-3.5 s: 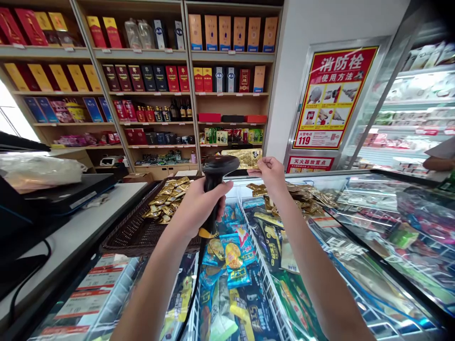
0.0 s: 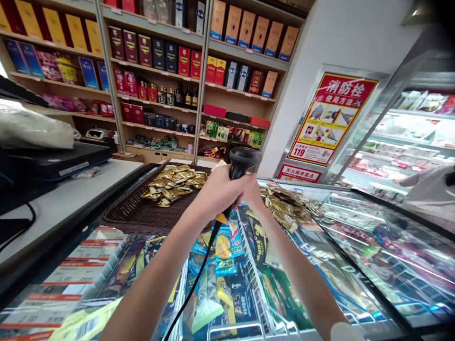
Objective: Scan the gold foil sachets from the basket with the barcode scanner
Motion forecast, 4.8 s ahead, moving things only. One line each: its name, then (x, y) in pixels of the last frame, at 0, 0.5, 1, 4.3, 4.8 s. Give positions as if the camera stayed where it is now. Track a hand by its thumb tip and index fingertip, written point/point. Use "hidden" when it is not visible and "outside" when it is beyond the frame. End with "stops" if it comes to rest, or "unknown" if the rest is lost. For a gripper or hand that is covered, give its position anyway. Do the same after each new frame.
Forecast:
black handheld barcode scanner: (238, 173) (243, 172) (244, 174) (242, 165) (219, 158)
left hand: (256, 177)/(246, 186) (260, 178)/(249, 184) (263, 176)/(248, 187) (265, 173)/(248, 183) (244, 160)/(230, 168)
right hand: (234, 184)/(236, 180) (277, 163)/(274, 165) (281, 157)/(278, 161) unknown

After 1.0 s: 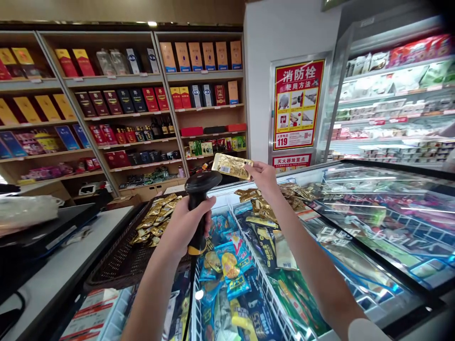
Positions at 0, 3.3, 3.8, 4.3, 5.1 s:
black handheld barcode scanner: (199, 201) (189, 197) (163, 199) (112, 206) (162, 218)
left hand: (217, 197)/(209, 211) (210, 197)/(202, 210) (186, 194)/(179, 204) (137, 198)/(134, 210) (184, 214)/(176, 224)

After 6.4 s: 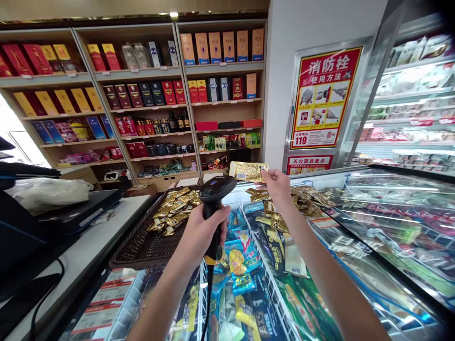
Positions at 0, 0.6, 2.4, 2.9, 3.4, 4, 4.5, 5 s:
black handheld barcode scanner: (213, 207) (198, 205) (125, 201) (136, 202) (133, 202) (164, 199) (204, 202) (211, 207)
gold foil sachet: (248, 171) (269, 183) hidden hidden hidden hidden hidden hidden
gold foil sachet: hidden hidden hidden hidden (196, 207) (235, 185) (250, 164) (246, 170)
left hand: (233, 206)/(224, 215) (218, 203)/(208, 210) (143, 195)/(144, 199) (155, 196)/(157, 203) (154, 196)/(153, 202) (185, 195)/(177, 204) (221, 199)/(214, 206) (228, 206)/(217, 216)
right hand: (260, 170)/(262, 174) (277, 178)/(279, 179) (178, 195)/(190, 201) (169, 210)/(178, 206) (195, 215)/(201, 210) (239, 187)/(242, 185) (260, 163)/(265, 170) (254, 168)/(261, 174)

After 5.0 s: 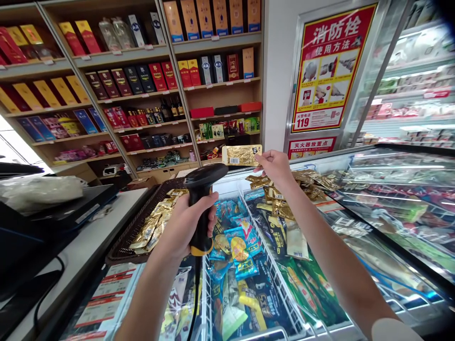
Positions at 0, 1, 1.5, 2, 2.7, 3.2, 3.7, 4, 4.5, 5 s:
black handheld barcode scanner: (201, 199) (185, 201) (169, 196) (159, 194) (156, 195) (173, 197) (179, 199) (177, 200) (173, 197) (169, 196)
gold foil sachet: hidden hidden hidden (197, 213) (205, 180) (227, 149) (229, 148) (228, 150) (243, 166) hidden
left hand: (220, 197)/(209, 209) (207, 193)/(199, 208) (191, 188)/(185, 196) (182, 189)/(180, 194) (177, 186)/(171, 194) (196, 189)/(187, 203) (201, 191)/(191, 207) (200, 192)/(189, 207) (195, 187)/(187, 201) (193, 189)/(183, 202)

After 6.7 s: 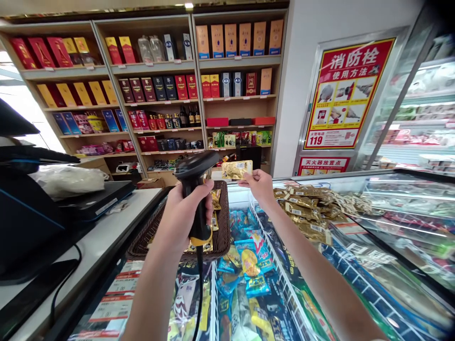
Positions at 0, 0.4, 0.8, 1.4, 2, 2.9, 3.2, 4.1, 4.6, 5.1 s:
black handheld barcode scanner: (196, 189) (203, 192) (212, 194) (216, 197) (214, 194) (206, 191) (208, 195) (205, 194) (207, 193) (212, 195)
gold foil sachet: (237, 170) (244, 175) (245, 166) (243, 167) (256, 183) hidden hidden hidden hidden hidden
gold foil sachet: hidden hidden hidden hidden hidden hidden hidden (221, 224) (251, 167) (255, 165)
left hand: (218, 182)/(207, 192) (225, 186)/(215, 198) (233, 189)/(224, 201) (236, 189)/(228, 204) (236, 187)/(227, 199) (231, 189)/(219, 200) (231, 189)/(220, 204) (227, 187)/(218, 203) (228, 185)/(220, 197) (235, 190)/(225, 203)
right hand: (243, 173)/(246, 176) (253, 174)/(255, 177) (251, 167)/(256, 171) (249, 170)/(252, 173) (263, 179)/(264, 179) (221, 208)/(218, 209) unknown

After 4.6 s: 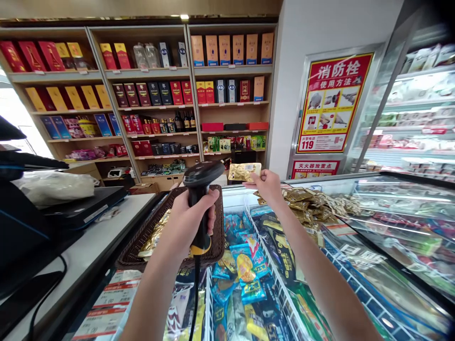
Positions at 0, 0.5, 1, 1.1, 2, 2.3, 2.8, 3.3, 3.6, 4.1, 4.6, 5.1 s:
gold foil sachet: (245, 171) (248, 169) (247, 169) (247, 169) (246, 169) (243, 167) (239, 173) (240, 174) (240, 173) (272, 174) hidden hidden
left hand: (220, 190)/(213, 202) (228, 195)/(218, 207) (228, 195)/(218, 211) (226, 194)/(217, 211) (225, 193)/(219, 210) (224, 193)/(214, 207) (226, 193)/(218, 208) (225, 194)/(218, 210) (225, 193)/(218, 206) (222, 195)/(213, 204) (221, 194)/(211, 203) (218, 192)/(210, 198)
right hand: (251, 174)/(256, 177) (252, 171)/(257, 175) (252, 171)/(258, 175) (252, 172)/(257, 174) (249, 170)/(258, 174) (250, 169)/(256, 173) (242, 175)/(249, 178) (244, 176)/(250, 178) (244, 176)/(250, 178) (272, 173)/(275, 174) unknown

